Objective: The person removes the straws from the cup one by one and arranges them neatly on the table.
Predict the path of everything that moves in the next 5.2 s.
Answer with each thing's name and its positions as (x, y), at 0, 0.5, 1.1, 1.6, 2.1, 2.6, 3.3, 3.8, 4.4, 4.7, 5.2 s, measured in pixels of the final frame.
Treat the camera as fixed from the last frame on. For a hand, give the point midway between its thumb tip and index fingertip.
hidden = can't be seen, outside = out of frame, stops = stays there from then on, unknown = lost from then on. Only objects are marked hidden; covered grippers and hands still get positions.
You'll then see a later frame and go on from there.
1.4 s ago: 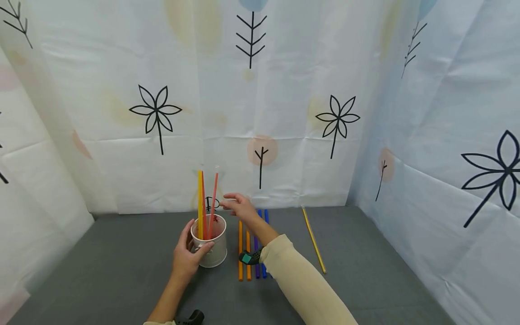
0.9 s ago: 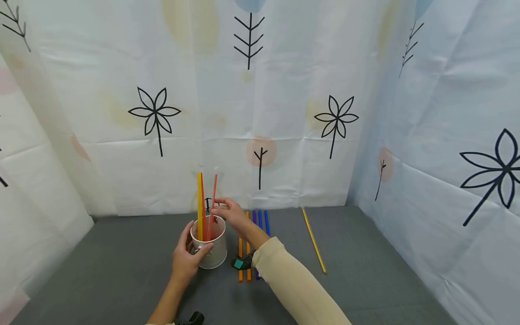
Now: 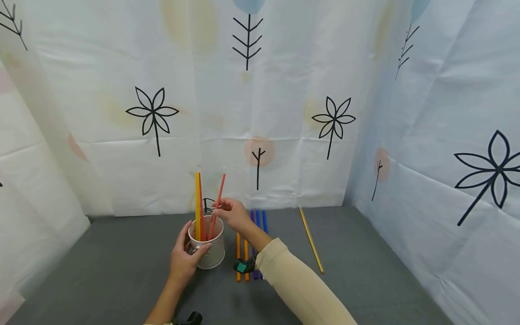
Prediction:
red wrapped straw: (217, 207) (226, 196) (252, 175) (279, 183) (302, 203) (314, 219) (322, 235) (322, 240) stops
right hand: (209, 210) (222, 191) (254, 164) (279, 172) (300, 190) (313, 206) (318, 222) (317, 231) (316, 237) stops

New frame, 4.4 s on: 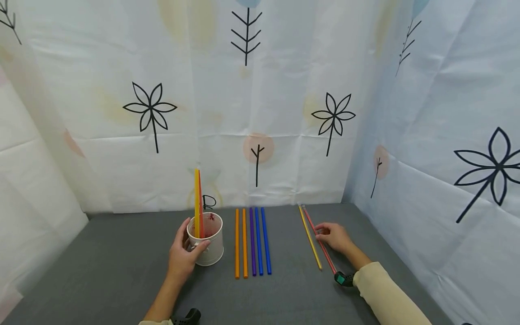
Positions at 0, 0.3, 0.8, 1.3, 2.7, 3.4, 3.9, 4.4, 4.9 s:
right hand: (315, 234) (316, 238) (316, 238) (314, 234) (315, 234) (317, 226) (303, 207) (269, 195) (234, 199)

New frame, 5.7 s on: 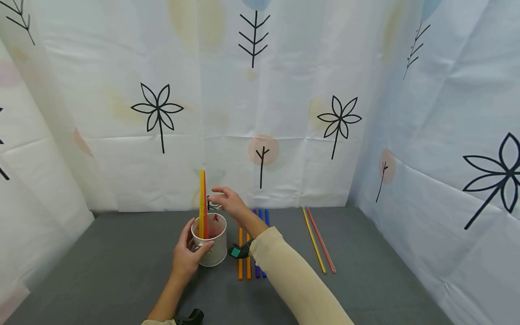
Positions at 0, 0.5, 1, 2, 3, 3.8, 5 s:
red wrapped straw: (206, 204) (205, 204) (211, 203) (238, 179) (286, 187) (316, 218) (331, 240)
right hand: (207, 195) (200, 200) (207, 200) (238, 166) (284, 171) (311, 202) (332, 232)

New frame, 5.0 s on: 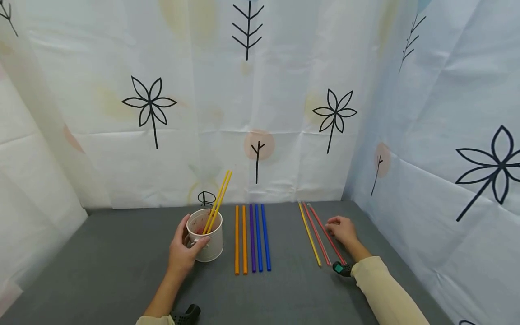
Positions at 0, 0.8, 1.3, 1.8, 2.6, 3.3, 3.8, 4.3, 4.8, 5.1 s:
right hand: (327, 226) (327, 237) (322, 233) (323, 231) (291, 211) (248, 201) (227, 202) (217, 204) (217, 203) (222, 195)

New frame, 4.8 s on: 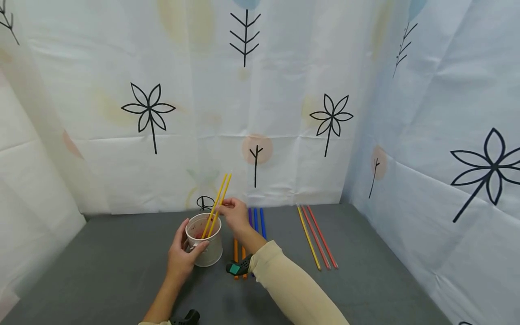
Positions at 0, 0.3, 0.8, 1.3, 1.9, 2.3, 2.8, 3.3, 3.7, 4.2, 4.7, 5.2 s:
yellow wrapped straw: (219, 206) (224, 202) (235, 188) (256, 170) (289, 174) (307, 188) (330, 204) (341, 206) (341, 212) (343, 222) (342, 225) (340, 227)
right hand: (215, 207) (221, 199) (235, 178) (261, 158) (292, 162) (309, 175) (333, 191) (344, 198) (342, 200) (342, 211) (341, 217) (338, 222)

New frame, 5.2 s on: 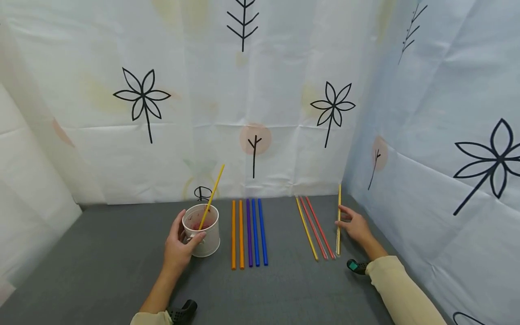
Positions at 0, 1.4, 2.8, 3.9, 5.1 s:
yellow wrapped straw: (339, 219) (331, 228) stops
right hand: (337, 214) (330, 229) (326, 221) (292, 188) (235, 194)

